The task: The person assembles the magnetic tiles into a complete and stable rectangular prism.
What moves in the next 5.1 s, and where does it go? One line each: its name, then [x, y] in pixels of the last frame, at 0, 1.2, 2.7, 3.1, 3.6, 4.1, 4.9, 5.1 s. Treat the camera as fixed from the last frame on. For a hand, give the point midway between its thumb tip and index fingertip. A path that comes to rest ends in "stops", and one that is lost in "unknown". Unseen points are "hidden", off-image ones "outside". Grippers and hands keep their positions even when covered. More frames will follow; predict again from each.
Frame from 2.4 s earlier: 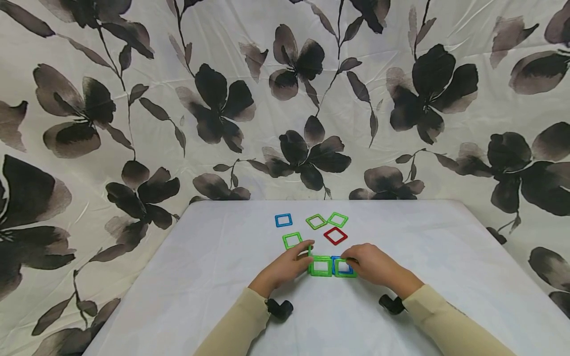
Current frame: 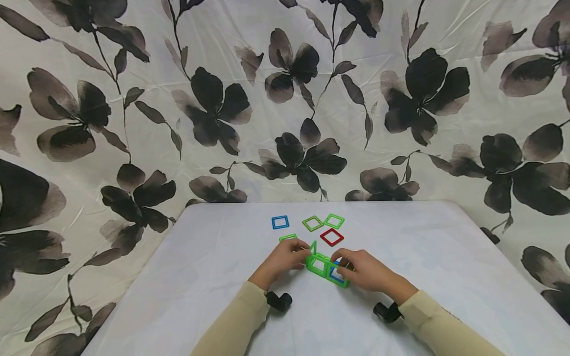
green and blue magnetic tile assembly: [326, 265] [315, 262] stops
green square magnetic tile: [338, 275] [306, 277] stops
left hand: [302, 249] [303, 236] stops
right hand: [325, 265] [298, 272] [314, 254] [319, 248] [321, 244] [324, 244] [328, 248] [328, 248]

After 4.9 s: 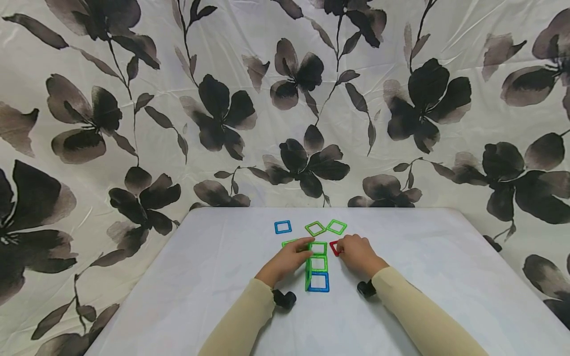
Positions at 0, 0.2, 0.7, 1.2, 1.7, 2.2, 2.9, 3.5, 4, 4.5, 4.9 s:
red square magnetic tile: [337, 247] [337, 248] [336, 250] [334, 255] [337, 257] [336, 259] [332, 260] [329, 260] stops
right hand: [330, 253] [330, 253] [327, 253] [323, 257] [322, 253] [321, 249] [321, 245] [318, 245] stops

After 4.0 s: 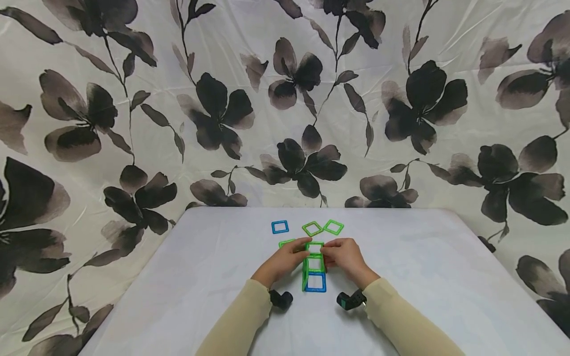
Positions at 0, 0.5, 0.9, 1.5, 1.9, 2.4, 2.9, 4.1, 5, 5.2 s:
right hand: [313, 247] [312, 247] [312, 246] [312, 246] [313, 245] [312, 245] [313, 245] [317, 236] [319, 230] [319, 229]

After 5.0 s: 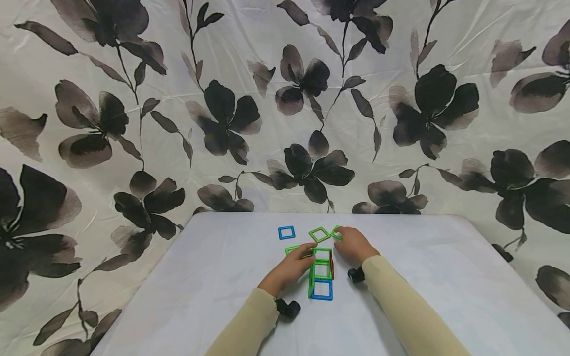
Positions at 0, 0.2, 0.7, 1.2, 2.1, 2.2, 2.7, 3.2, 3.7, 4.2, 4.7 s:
green square magnetic tile: [339, 233] [340, 233] [339, 233] [342, 237] [345, 243] [345, 243] [346, 247] [346, 253] [345, 260] [344, 266] [343, 274]
right hand: [326, 236] [326, 236] [328, 239] [336, 242] [336, 248] [336, 247] [337, 251] [337, 255] [332, 259] [330, 264] [329, 269]

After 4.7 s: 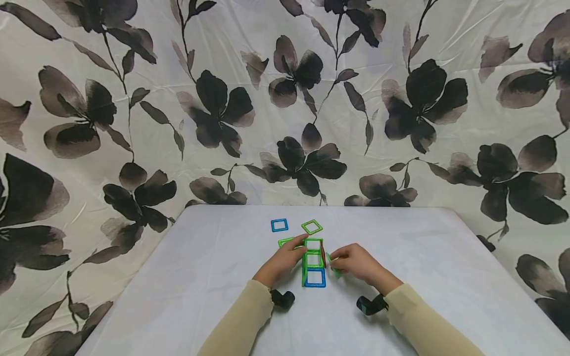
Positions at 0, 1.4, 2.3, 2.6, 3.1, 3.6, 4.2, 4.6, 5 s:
green square magnetic tile: [334, 264] [327, 275] stops
right hand: [321, 260] [315, 266] [313, 264] [313, 263] [313, 263] [313, 261] [322, 248] [317, 236] [313, 237]

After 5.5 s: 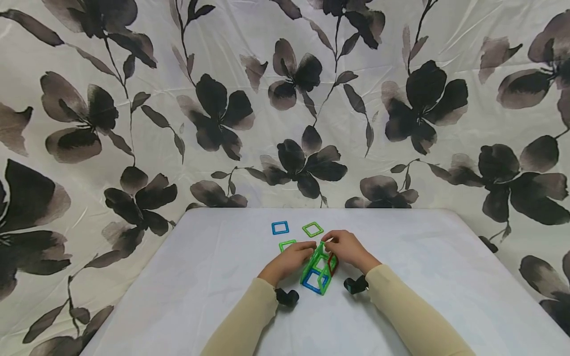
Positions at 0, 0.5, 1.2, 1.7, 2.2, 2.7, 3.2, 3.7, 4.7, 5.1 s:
green and blue magnetic tile assembly: [319, 268] [320, 266] [323, 262] [329, 256] stops
green square magnetic tile: [306, 273] [305, 265] [311, 257] [317, 251] [321, 248] stops
green square magnetic tile: [324, 280] [317, 277] [313, 268] [317, 263] [321, 258] stops
green square magnetic tile: [288, 246] [288, 246] [288, 246] [288, 246] [288, 246] [288, 246] [288, 246] [296, 243] stops
left hand: [307, 245] [298, 250] [297, 246] [302, 241] [306, 238] [301, 236] [287, 235] [290, 243] stops
right hand: [315, 242] [321, 241] [330, 243] [335, 240] [341, 239] stops

